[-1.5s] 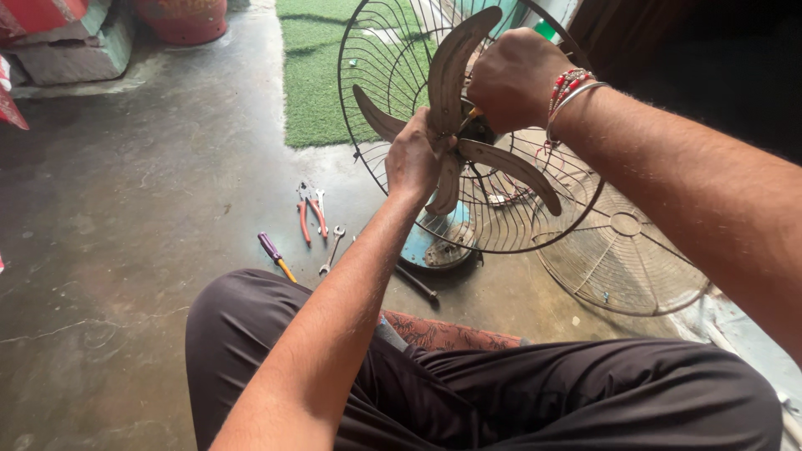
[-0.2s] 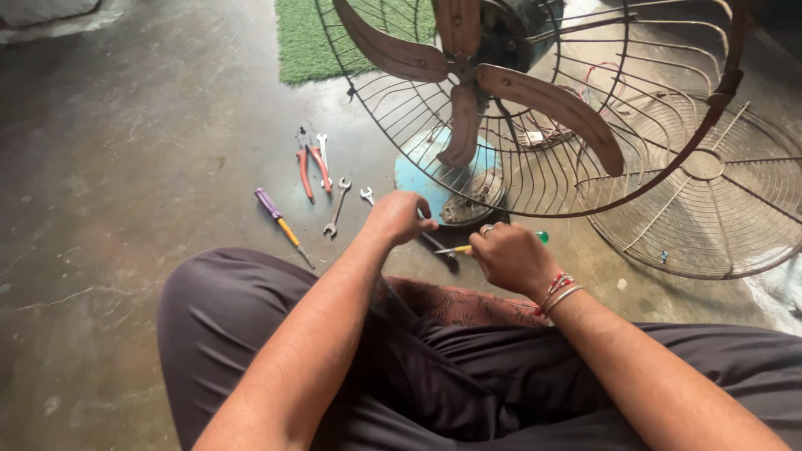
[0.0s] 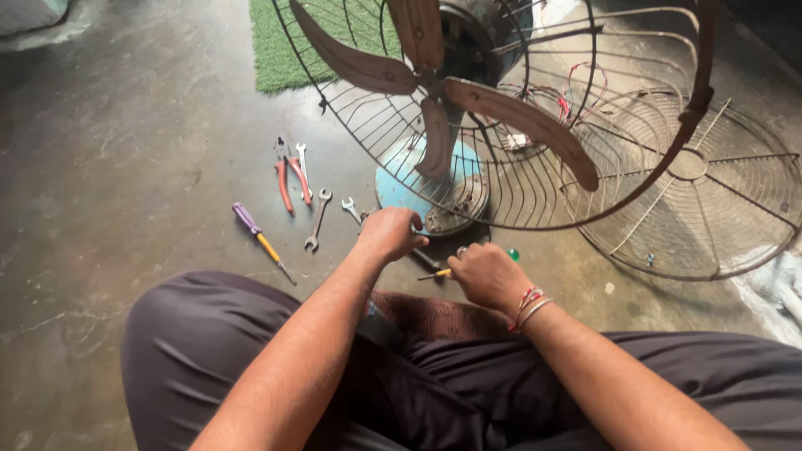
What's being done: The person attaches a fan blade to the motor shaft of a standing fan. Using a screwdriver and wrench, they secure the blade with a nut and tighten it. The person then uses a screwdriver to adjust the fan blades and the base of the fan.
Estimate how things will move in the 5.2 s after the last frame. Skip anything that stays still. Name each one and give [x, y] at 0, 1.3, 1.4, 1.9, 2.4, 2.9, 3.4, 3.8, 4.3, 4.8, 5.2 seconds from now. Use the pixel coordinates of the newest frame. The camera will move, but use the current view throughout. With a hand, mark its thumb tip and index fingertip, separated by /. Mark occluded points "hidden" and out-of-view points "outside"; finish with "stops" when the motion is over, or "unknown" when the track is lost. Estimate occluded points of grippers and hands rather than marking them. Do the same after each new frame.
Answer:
standing fan with blue base: [439, 103] [452, 101] [453, 101] [446, 102] [469, 112] [507, 131] [463, 103] [447, 93] stops
green-handled screwdriver: [471, 266] hidden hidden [522, 226] stops
left hand: [425, 243]/[417, 229] [435, 229]/[391, 164] [434, 230]/[391, 165] [429, 216]/[394, 165] [403, 135]/[408, 123] [424, 107]/[422, 99] [391, 140]/[390, 133] [436, 188]/[429, 179] [464, 219]/[461, 216] [452, 203]/[449, 205] [452, 193]/[446, 192]
right hand: [450, 277]/[462, 272] [447, 228]/[467, 182] [446, 235]/[468, 183] [449, 226]/[475, 180] [456, 200]/[472, 168] [461, 185]/[470, 162] [464, 184]/[468, 172] [480, 206]/[481, 196] [468, 225]/[470, 211] [483, 202]/[487, 192] [493, 187]/[489, 181]

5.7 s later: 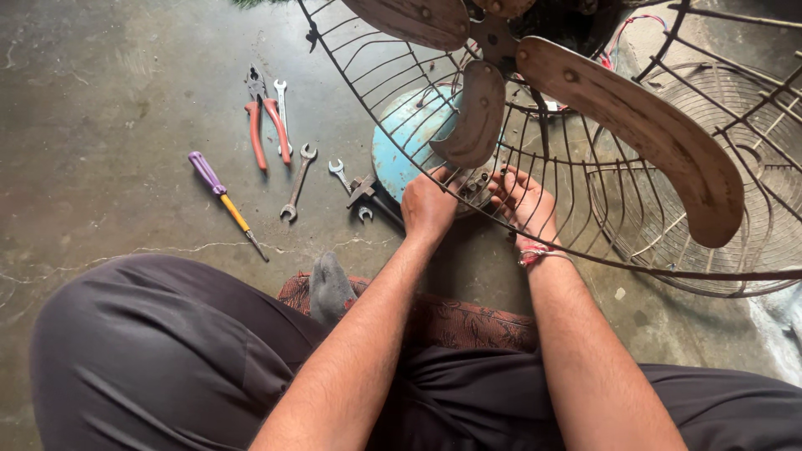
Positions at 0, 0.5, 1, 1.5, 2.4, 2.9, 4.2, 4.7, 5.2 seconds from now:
right hand: [511, 174]/[505, 169] [516, 176]/[507, 169] [511, 178]/[502, 171] [507, 175]/[501, 170] [488, 179]/[491, 161] [489, 178]/[492, 163] [495, 177]/[488, 169] [491, 178]/[487, 169] [488, 176]/[491, 170]

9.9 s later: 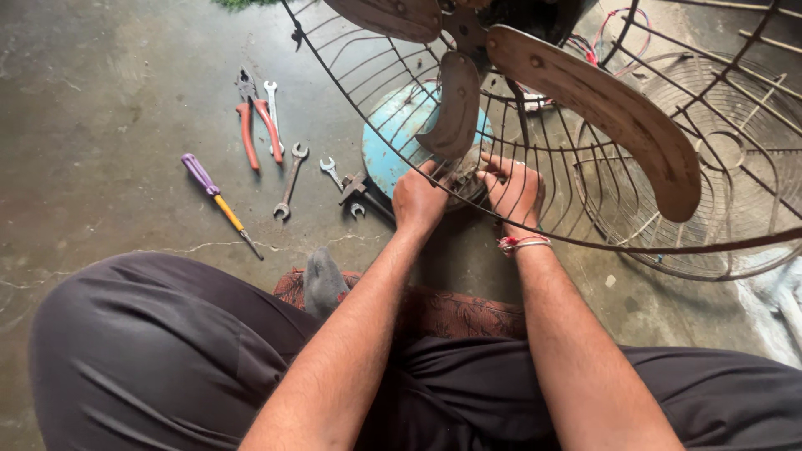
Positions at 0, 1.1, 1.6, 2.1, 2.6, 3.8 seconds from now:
left hand: [453, 177]/[440, 172] [455, 173]/[443, 168] [455, 174]/[443, 169] [453, 174]/[443, 170] [453, 173]/[444, 169] [472, 180]/[470, 171]
right hand: [481, 173]/[483, 156] [482, 174]/[478, 163] [487, 170]/[478, 167] [479, 172]/[482, 164] [492, 165]/[486, 164] [491, 184]/[478, 182]

